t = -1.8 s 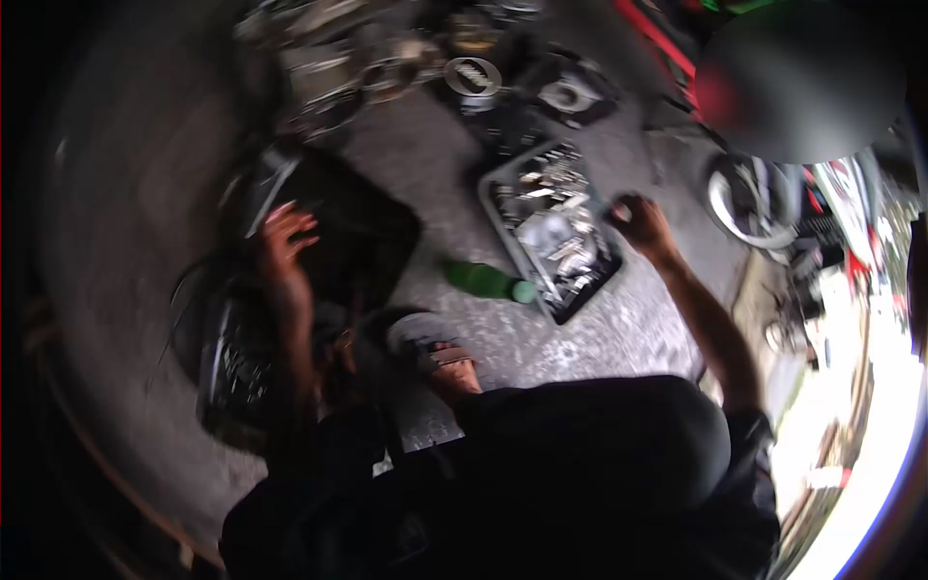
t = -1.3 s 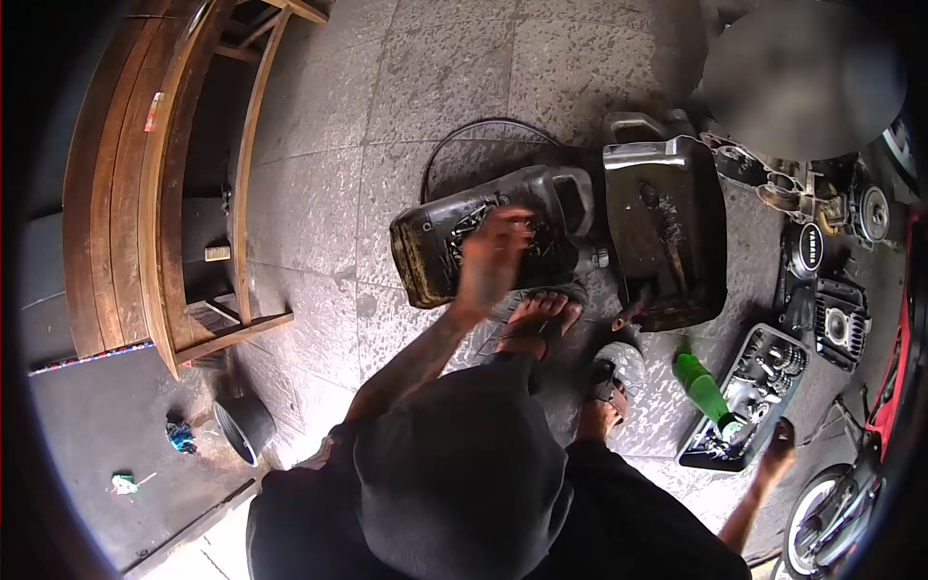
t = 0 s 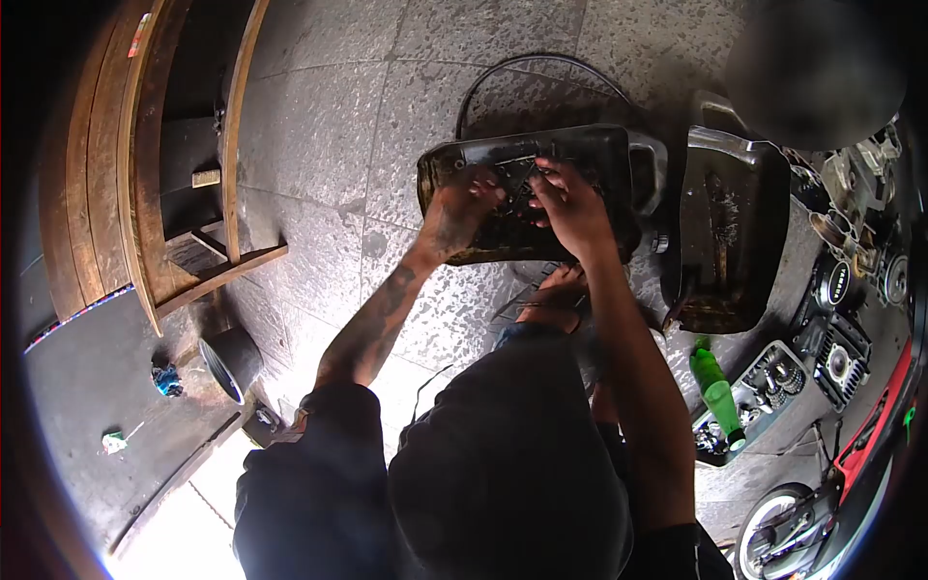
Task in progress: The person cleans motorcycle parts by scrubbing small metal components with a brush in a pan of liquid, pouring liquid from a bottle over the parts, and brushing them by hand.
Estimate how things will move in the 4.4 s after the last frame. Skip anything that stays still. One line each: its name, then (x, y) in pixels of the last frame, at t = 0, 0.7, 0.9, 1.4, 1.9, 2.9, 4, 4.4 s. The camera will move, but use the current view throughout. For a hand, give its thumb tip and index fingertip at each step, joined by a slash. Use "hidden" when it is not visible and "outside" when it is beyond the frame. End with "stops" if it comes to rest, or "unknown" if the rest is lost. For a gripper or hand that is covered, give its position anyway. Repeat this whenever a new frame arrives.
handful of bolts and small metal parts: (522, 193) (539, 203) (538, 203) (550, 195) (565, 212) (683, 218) (732, 247) (714, 216)
left hand: (499, 192)/(491, 181) (491, 243)/(494, 227) (500, 250)/(497, 227) (496, 202)/(489, 193) (502, 182)/(510, 158) (481, 189)/(483, 174) (554, 225)/(575, 211) (554, 221)/(564, 205)
right hand: (544, 180)/(539, 175) (533, 228)/(530, 225) (530, 225)/(531, 226) (546, 201)/(549, 191) (574, 171)/(566, 173) (728, 200)/(684, 173) (755, 235)/(757, 217) (713, 230)/(727, 208)

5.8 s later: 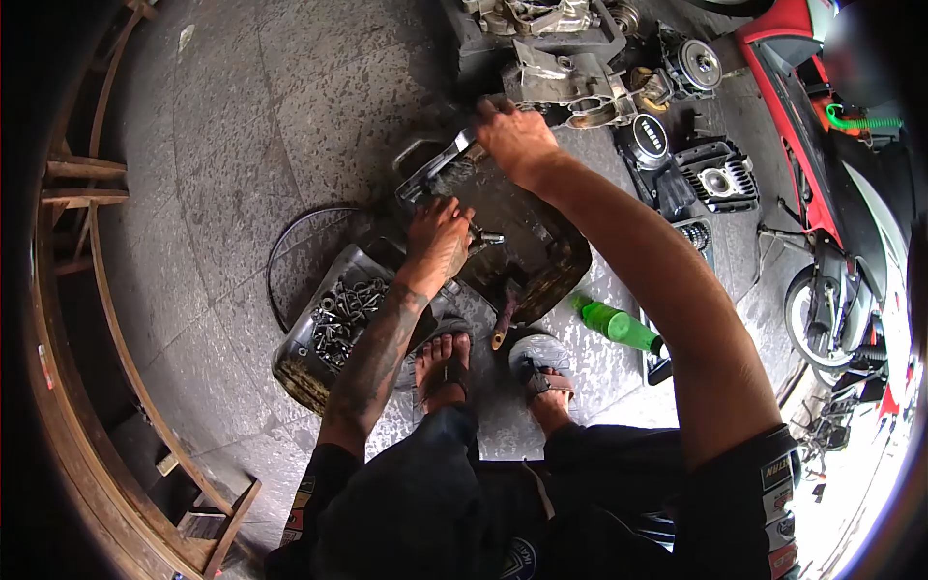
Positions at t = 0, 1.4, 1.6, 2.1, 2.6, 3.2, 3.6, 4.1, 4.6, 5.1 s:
handful of bolts and small metal parts: (471, 238) (471, 238) (471, 238) (471, 238) (471, 238) (477, 223) (494, 235) (480, 233) (475, 239) (488, 241)
left hand: (467, 236)/(467, 217) (446, 232)/(456, 218) (447, 227)/(460, 211) (452, 225)/(462, 212) (446, 223)/(453, 212) (452, 218)/(457, 207) (460, 208)/(465, 196) (450, 197)/(454, 185) (449, 206)/(454, 197) (453, 204)/(455, 195)
right hand: (502, 144)/(489, 132) (490, 253)/(469, 225) (502, 247)/(489, 216) (494, 248)/(477, 218) (512, 244)/(494, 230) (491, 253)/(469, 223) (494, 235)/(494, 218) (491, 258)/(469, 232) (491, 267)/(463, 240) (497, 259)/(482, 246)

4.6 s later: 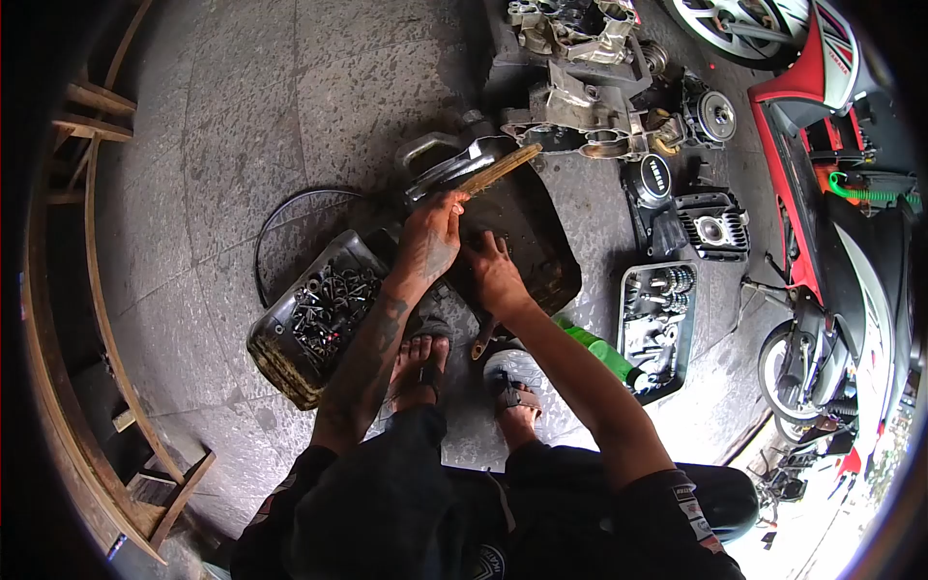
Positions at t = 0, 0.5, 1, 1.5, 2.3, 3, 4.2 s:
handful of bolts and small metal parts: (476, 246) (486, 251) (486, 235) (439, 194) (441, 201) (454, 206) (488, 228)
left hand: (456, 210)/(462, 201) (461, 208)/(464, 200) (471, 209)/(484, 209) (440, 182)/(454, 186) (450, 195)/(462, 193) (453, 190)/(472, 179) (484, 223)/(488, 222)
right hand: (483, 276)/(461, 245) (490, 269)/(477, 255) (491, 246)/(498, 234) (495, 235)/(499, 217) (499, 247)/(514, 219) (493, 259)/(485, 232) (514, 227)/(504, 226)

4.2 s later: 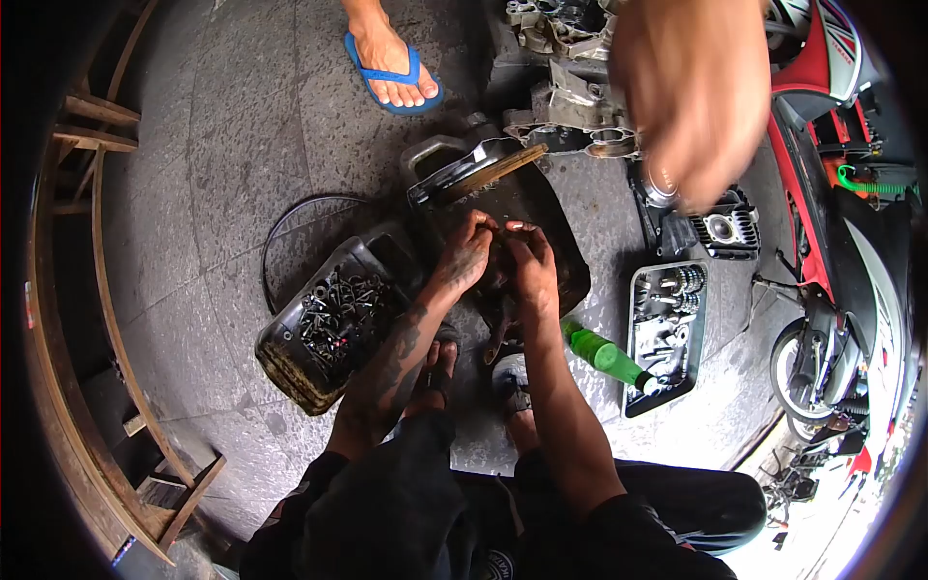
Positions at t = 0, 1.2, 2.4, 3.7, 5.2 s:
handful of bolts and small metal parts: (493, 232) (469, 228) (515, 293) (515, 333) (506, 328)
left hand: (488, 227)/(493, 226) (471, 212)/(481, 218) (512, 283)/(514, 289) (511, 309)/(509, 340) (504, 309)/(503, 334)
right hand: (519, 231)/(509, 229) (499, 247)/(509, 247) (529, 294)/(516, 297) (532, 304)/(535, 292) (538, 303)/(535, 295)

